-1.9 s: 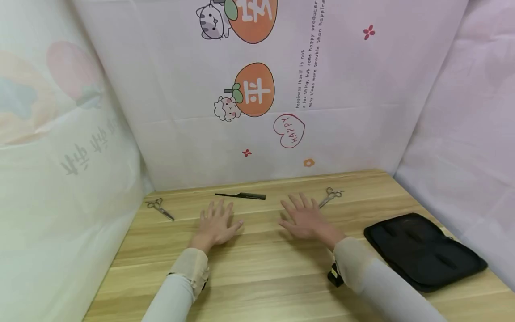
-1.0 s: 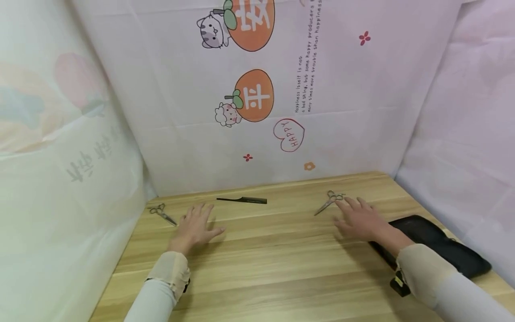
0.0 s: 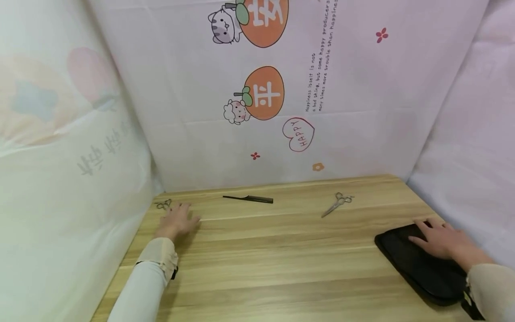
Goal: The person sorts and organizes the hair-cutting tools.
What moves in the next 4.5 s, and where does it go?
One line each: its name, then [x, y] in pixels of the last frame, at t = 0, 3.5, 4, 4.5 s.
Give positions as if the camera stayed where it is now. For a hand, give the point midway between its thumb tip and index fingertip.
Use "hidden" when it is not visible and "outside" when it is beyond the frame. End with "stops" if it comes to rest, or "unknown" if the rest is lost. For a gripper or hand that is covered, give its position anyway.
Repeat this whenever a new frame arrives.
black zippered tool case: [430, 262] hidden [416, 263] [410, 262]
left hand: [201, 209] [171, 221] stops

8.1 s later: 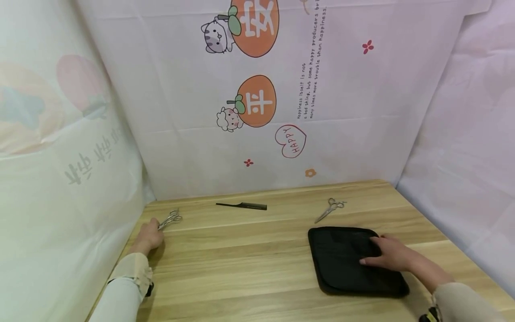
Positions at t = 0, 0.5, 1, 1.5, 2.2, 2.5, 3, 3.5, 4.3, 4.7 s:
black zippered tool case: [356, 260] [347, 259] [341, 259] [333, 258] [334, 258] [328, 256] [320, 255] [312, 254] [298, 254] [292, 255]
silver hair-cutting scissors: [168, 221] [170, 218] [171, 218] [174, 217] [180, 218] [182, 216] [184, 215] [190, 213] [198, 211] [203, 210]
right hand: [372, 249] [363, 248] [357, 247] [351, 247] [352, 247] [349, 247] [340, 246] [331, 246] [317, 245] [311, 245]

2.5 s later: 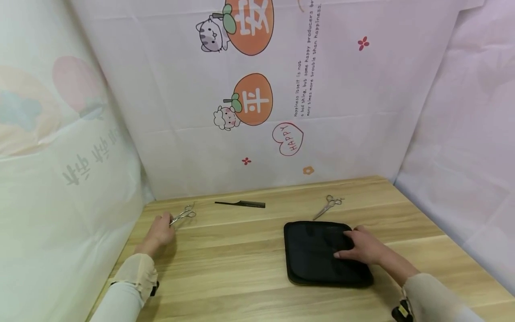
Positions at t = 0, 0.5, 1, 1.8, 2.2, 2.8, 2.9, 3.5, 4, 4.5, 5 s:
black zippered tool case: [326, 253] [318, 252] [310, 251] [295, 252] [290, 252] [280, 253] [278, 253] [272, 252] [268, 251] stops
silver hair-cutting scissors: [180, 216] [182, 214] [188, 212] [196, 210] [201, 209] [208, 208] [208, 208] [216, 209] [222, 210] [231, 211] [238, 215]
left hand: [177, 224] [179, 222] [185, 220] [194, 218] [199, 216] [204, 215] [206, 215] [213, 215] [219, 216] [227, 217] [235, 221]
right hand: [346, 244] [338, 243] [329, 243] [314, 242] [309, 242] [299, 242] [298, 242] [291, 241] [288, 241] [286, 239] [284, 232]

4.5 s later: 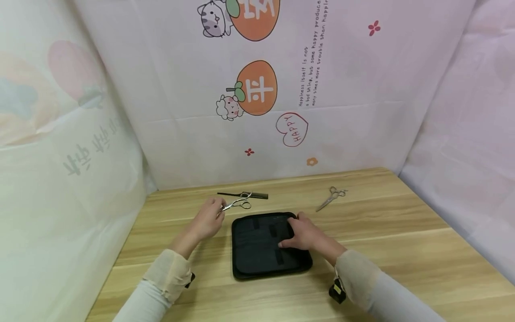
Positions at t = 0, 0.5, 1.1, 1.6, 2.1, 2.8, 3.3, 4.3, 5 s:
silver hair-cutting scissors: [234, 204] [242, 208] [251, 216] [258, 221] [261, 223] [263, 223] [267, 222] [280, 219] [284, 218]
left hand: [231, 210] [238, 214] [246, 220] [253, 225] [258, 226] [258, 226] [249, 228] [243, 238] [248, 243]
right hand: [289, 232] [288, 225] [278, 213] [271, 219] [270, 225] [275, 224] [281, 223] [294, 219] [298, 219]

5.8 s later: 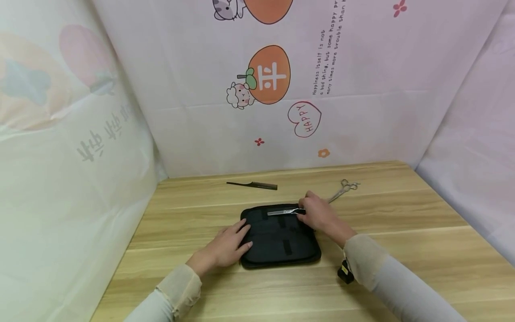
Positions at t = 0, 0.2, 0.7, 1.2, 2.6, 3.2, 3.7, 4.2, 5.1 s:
silver hair-cutting scissors: [290, 211] [290, 212] [289, 211] [286, 212] [285, 213] [282, 213] [280, 213] [278, 213] [276, 213]
right hand: [304, 211] [303, 212] [301, 213] [299, 214] [298, 215] [294, 215] [292, 214] stops

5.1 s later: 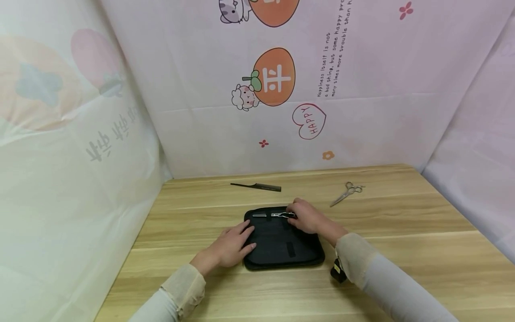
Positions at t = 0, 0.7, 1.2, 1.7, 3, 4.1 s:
right hand: [292, 216] [292, 216] [292, 216] [291, 216] [301, 214] [343, 198]

